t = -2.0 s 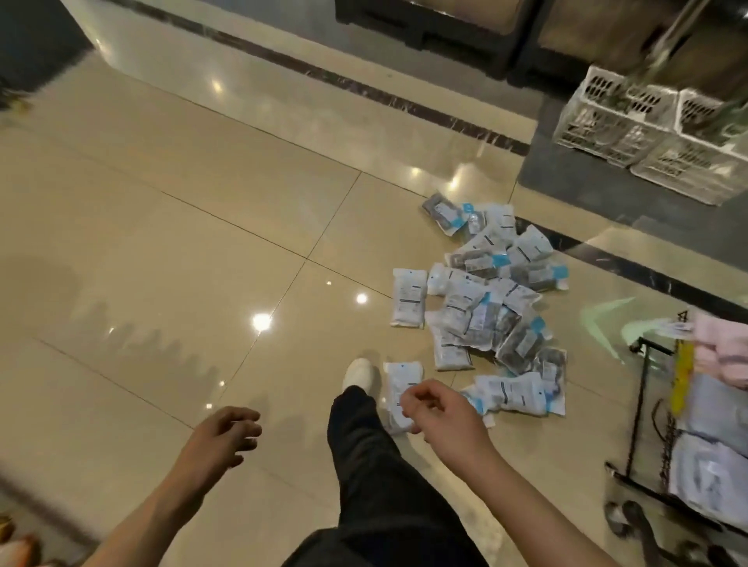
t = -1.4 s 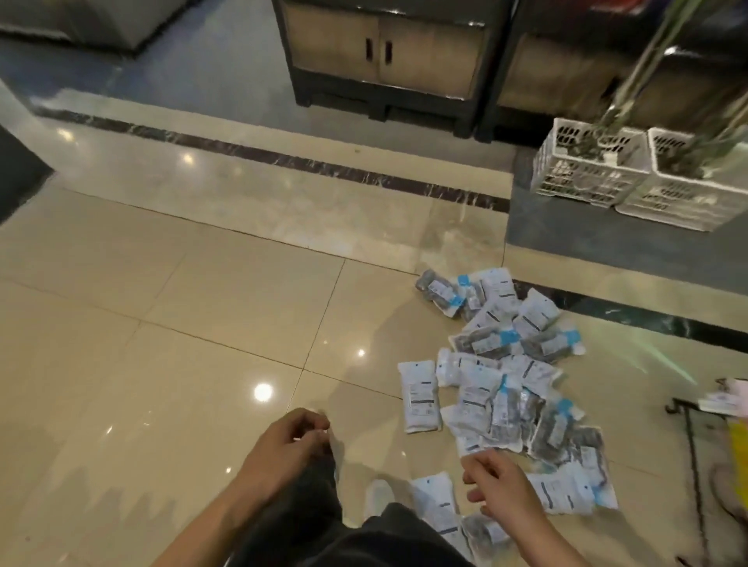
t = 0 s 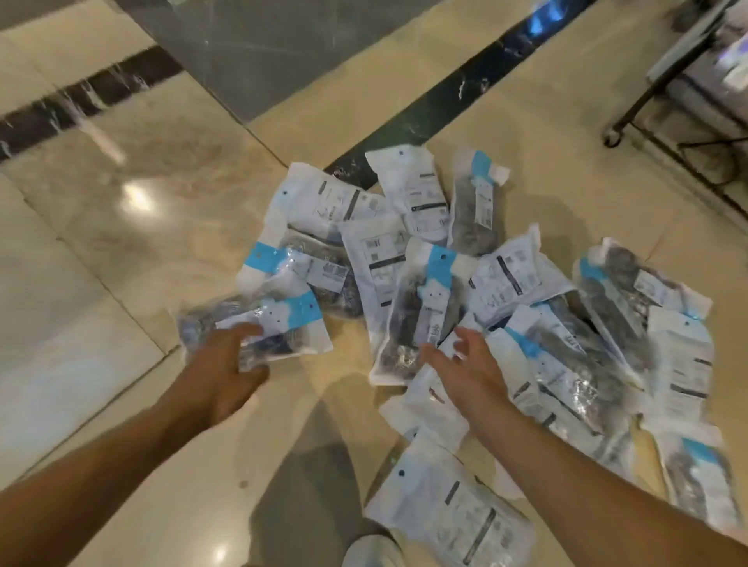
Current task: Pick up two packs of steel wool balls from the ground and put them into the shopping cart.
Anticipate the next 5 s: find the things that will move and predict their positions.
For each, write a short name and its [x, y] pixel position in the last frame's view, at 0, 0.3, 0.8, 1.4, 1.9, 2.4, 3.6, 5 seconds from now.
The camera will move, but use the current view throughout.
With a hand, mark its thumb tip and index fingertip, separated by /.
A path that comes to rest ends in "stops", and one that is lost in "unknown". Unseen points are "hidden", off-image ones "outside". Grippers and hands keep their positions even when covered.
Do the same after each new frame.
steel wool pack with blue label: [255, 327] [260, 321] [262, 354] outside hidden hidden hidden hidden
steel wool pack with blue label: [421, 313] [421, 313] [408, 321] [555, 418] hidden hidden hidden hidden
left hand: [263, 372]/[257, 338] [268, 339]/[234, 293] [263, 355]/[230, 349] outside/[139, 496] unknown
right hand: [423, 342]/[452, 329] [416, 302]/[474, 294] [392, 318]/[440, 312] [568, 401]/[643, 330] unknown

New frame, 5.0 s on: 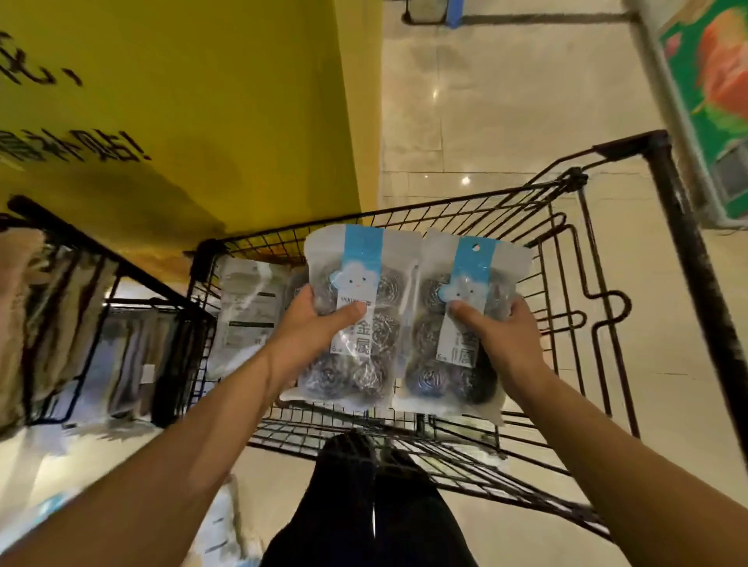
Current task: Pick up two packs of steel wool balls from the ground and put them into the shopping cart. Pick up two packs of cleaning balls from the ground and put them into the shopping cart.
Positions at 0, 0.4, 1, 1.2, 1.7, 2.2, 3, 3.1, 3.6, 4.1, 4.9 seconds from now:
steel wool pack with blue label: [354, 318] [357, 302] [369, 296] stops
steel wool pack with blue label: [459, 327] [447, 314] [440, 307] stops
left hand: [366, 308]/[346, 285] [368, 288]/[355, 280] [378, 279]/[351, 270] [358, 283]/[330, 266] [270, 395]/[271, 380] [170, 562]/[167, 553] outside outside outside outside outside
right hand: [450, 309]/[478, 294] [432, 285]/[460, 282] [425, 286]/[460, 279] [435, 300]/[453, 297] [413, 387]/[416, 395] [328, 472]/[325, 481] outside outside outside outside outside

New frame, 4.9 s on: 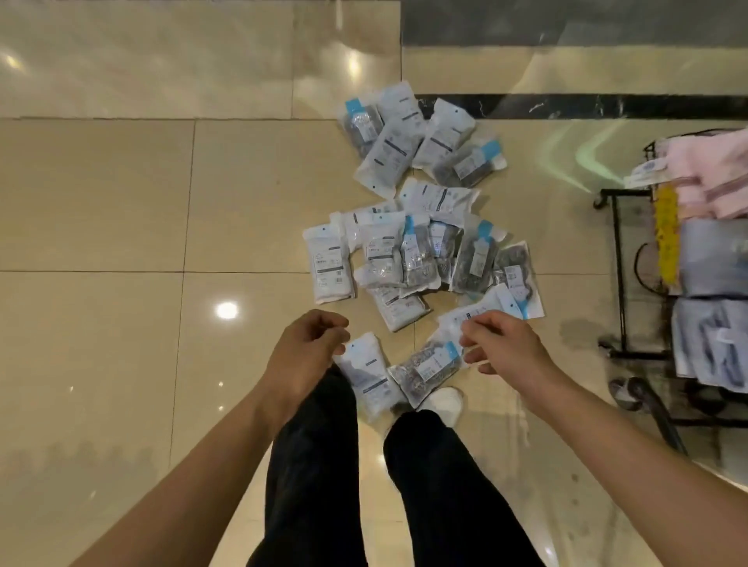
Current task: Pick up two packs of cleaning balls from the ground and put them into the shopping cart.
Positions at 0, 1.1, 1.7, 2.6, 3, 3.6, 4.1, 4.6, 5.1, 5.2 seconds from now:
white-backed steel wool pack: [328, 263] [331, 265] [329, 267] [520, 302] [596, 456] outside outside outside outside outside
steel wool pack with blue label: [417, 254] [413, 255] [455, 275] outside outside hidden hidden outside outside outside
left hand: [342, 334]/[348, 329] [339, 268]/[329, 273] [340, 282]/[334, 275] [618, 399]/[558, 331] outside/[691, 555] unknown
right hand: [466, 325]/[460, 330] [399, 259]/[425, 259] [444, 292]/[460, 278] outside outside unknown

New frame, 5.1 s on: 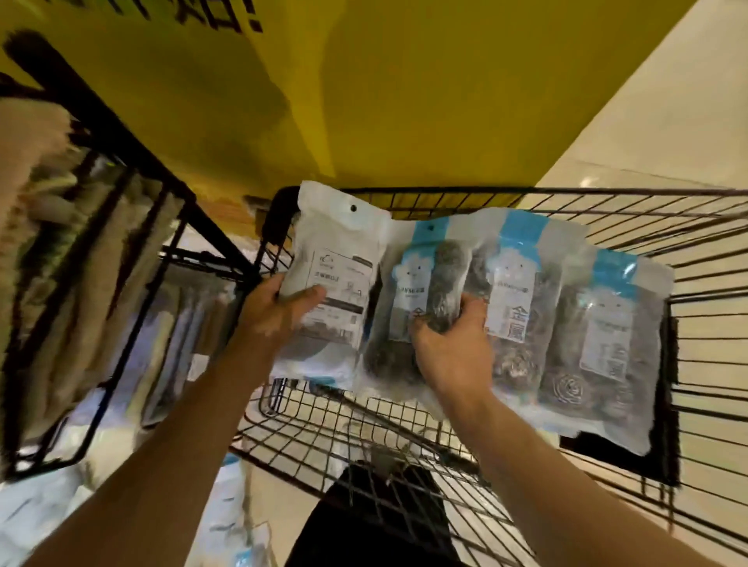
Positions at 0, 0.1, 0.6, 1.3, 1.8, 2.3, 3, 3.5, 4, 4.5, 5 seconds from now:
left hand: [323, 294]/[315, 281] [331, 287]/[315, 279] [320, 319]/[293, 283] outside outside outside outside outside outside outside unknown
right hand: [419, 316]/[451, 291] [409, 317]/[446, 289] [401, 335]/[446, 290] outside outside outside outside outside outside outside unknown

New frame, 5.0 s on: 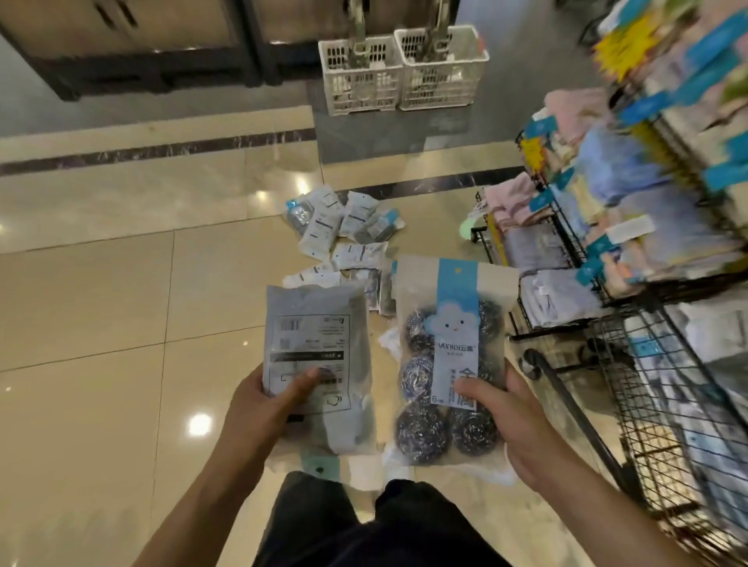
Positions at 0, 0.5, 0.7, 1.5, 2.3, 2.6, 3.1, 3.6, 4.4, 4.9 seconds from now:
white-backed steel wool pack: [318, 376] [395, 312] [469, 336] outside outside outside outside outside outside hidden
steel wool pack with blue label: [452, 365] [539, 388] [617, 451] outside outside outside outside outside outside hidden
left hand: [320, 376]/[313, 364] [397, 305]/[396, 298] [471, 326]/[470, 319] outside outside outside outside outside [747, 480]/outside [508, 465]/[515, 460]
right hand: [454, 389]/[460, 357] [529, 395]/[566, 374] [610, 456]/[647, 444] outside outside outside outside outside outside [666, 491]/[663, 494]

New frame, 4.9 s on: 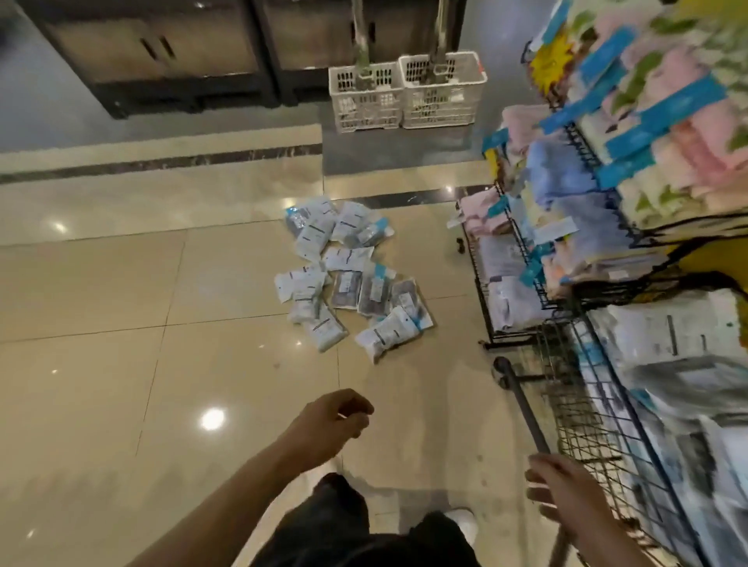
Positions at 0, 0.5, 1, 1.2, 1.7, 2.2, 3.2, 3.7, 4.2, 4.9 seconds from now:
white-backed steel wool pack: [307, 295] [307, 295] [307, 295] [307, 295] [307, 295] [305, 291] [214, 140] [211, 106] [225, 134] [355, 377]
steel wool pack with blue label: [346, 289] [346, 289] [346, 289] [346, 289] [346, 289] [346, 287] [303, 170] [296, 147] [271, 222] [356, 555]
left hand: [364, 416]/[372, 413] [103, 390]/[115, 393] [175, 281]/[184, 286] [208, 246]/[216, 249] [287, 290]/[288, 291] [307, 300]/[296, 303] [219, 155]/[219, 157] [203, 122]/[215, 112] [211, 143]/[230, 137] [330, 379]/[360, 361]
right hand: [531, 466]/[529, 470] [251, 348]/[245, 346] [271, 276]/[266, 277] [303, 261]/[301, 263] [327, 278]/[338, 279] [339, 287]/[363, 279] [285, 177]/[329, 159] [277, 151]/[326, 129] [235, 208]/[284, 228] [288, 536]/outside

